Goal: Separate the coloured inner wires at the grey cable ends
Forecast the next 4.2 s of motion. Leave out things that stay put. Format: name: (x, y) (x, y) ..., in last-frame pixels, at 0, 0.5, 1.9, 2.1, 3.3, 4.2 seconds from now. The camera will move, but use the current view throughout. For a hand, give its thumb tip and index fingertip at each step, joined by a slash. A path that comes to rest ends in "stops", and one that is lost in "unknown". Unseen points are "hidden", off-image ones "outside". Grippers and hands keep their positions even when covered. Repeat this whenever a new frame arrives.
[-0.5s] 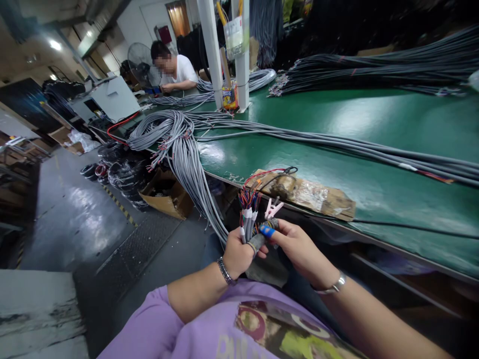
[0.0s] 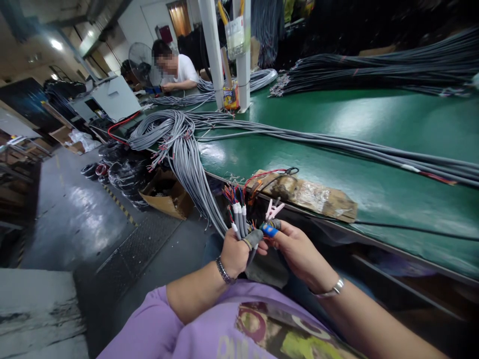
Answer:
bunch of grey cables with coloured wire ends: (240, 219) (248, 220) (252, 221) (249, 222) (248, 211) (250, 232)
left hand: (264, 229)/(260, 237) (270, 236)/(268, 243) (273, 238)/(270, 246) (272, 236)/(267, 244) (276, 225)/(271, 234) (273, 244)/(269, 254)
right hand: (261, 226)/(266, 235) (263, 226)/(268, 237) (268, 232)/(267, 228) (266, 230)/(269, 227) (284, 199)/(270, 210) (267, 236)/(267, 242)

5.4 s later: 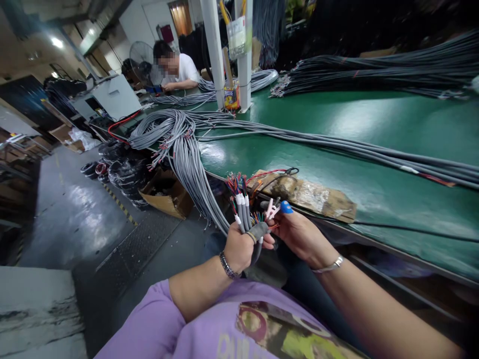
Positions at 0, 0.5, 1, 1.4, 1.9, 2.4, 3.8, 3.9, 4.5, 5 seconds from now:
bunch of grey cables with coloured wire ends: (243, 211) (244, 210) (243, 212) (242, 220) (239, 220) (241, 219) (242, 210) (242, 210) (238, 220) (233, 224)
left hand: (269, 222)/(267, 229) (270, 220)/(268, 229) (267, 224)/(266, 233) (264, 229)/(264, 242) (262, 229)/(261, 242) (265, 229)/(264, 240) (269, 220)/(267, 229) (269, 222)/(267, 229) (262, 229)/(262, 237) (264, 241)/(263, 236)

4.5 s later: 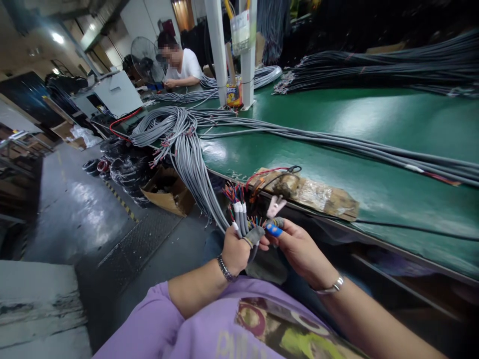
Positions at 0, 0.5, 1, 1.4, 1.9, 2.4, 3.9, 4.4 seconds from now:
bunch of grey cables with coloured wire ends: (240, 217) (235, 221) (238, 211) (237, 211) (257, 236) (269, 253) (254, 231) (243, 224)
left hand: (264, 227)/(264, 234) (265, 238)/(264, 233) (269, 226)/(267, 222) (268, 228)/(266, 223) (275, 254)/(276, 248) (275, 280)/(275, 268) (274, 253)/(261, 251) (263, 237)/(255, 246)
right hand: (267, 225)/(270, 233) (283, 207)/(272, 214) (285, 196)/(268, 209) (289, 198)/(272, 210) (284, 238)/(279, 234) (277, 260)/(279, 263) (264, 241)/(267, 243) (266, 240)/(266, 245)

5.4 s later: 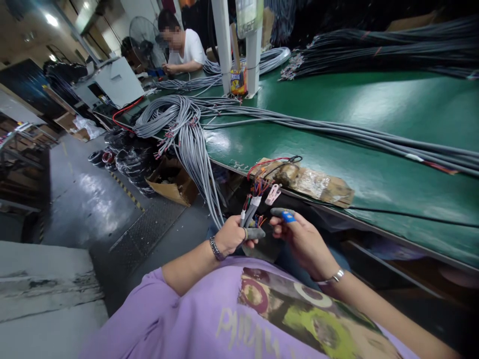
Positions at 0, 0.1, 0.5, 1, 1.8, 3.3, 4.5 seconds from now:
left hand: (270, 233)/(257, 232) (269, 229)/(256, 230) (272, 236)/(259, 234) (267, 223)/(257, 228) (272, 229)/(262, 236) (264, 224)/(257, 231) (267, 230)/(257, 234)
right hand: (281, 213)/(273, 215) (277, 218)/(269, 223) (261, 227)/(266, 230) (268, 228)/(269, 230) (265, 224)/(266, 230) (265, 220)/(268, 226) (261, 221)/(263, 225)

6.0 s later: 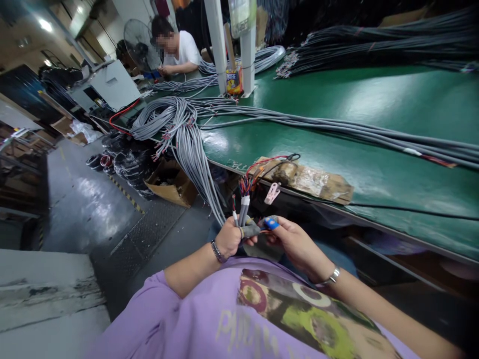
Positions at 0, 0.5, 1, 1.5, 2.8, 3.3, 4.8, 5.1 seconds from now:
bunch of grey cables with coloured wire ends: (242, 211) (250, 214) (241, 204) (246, 192) (246, 194) (248, 195) (244, 205) (260, 216)
left hand: (261, 228)/(253, 232) (265, 231)/(256, 235) (261, 219)/(254, 224) (268, 207)/(261, 213) (269, 205)/(263, 216) (268, 207)/(263, 217) (266, 213)/(261, 224) (278, 230)/(269, 236)
right hand: (265, 219)/(265, 229) (262, 225)/(263, 229) (280, 206)/(274, 217) (282, 188)/(270, 202) (279, 187)/(271, 196) (279, 184)/(269, 194) (276, 196)/(264, 211) (263, 219)/(266, 225)

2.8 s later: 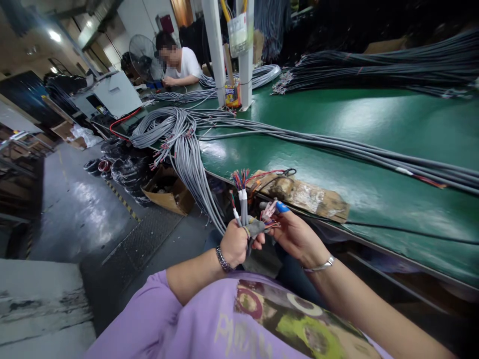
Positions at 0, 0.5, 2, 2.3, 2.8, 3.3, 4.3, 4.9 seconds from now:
bunch of grey cables with coloured wire ends: (243, 208) (245, 209) (241, 219) (256, 231) (246, 220) (248, 206) (242, 215) (245, 220)
left hand: (266, 221)/(260, 231) (265, 223)/(260, 232) (263, 229)/(257, 240) (275, 248)/(266, 252) (265, 235)/(261, 244) (271, 222)/(265, 230) (264, 228)/(258, 235) (264, 233)/(258, 240)
right hand: (275, 202)/(268, 210) (275, 200)/(266, 209) (273, 212)/(261, 226) (260, 235)/(262, 241) (280, 220)/(272, 229) (279, 200)/(260, 208) (282, 209)/(266, 222) (269, 224)/(267, 230)

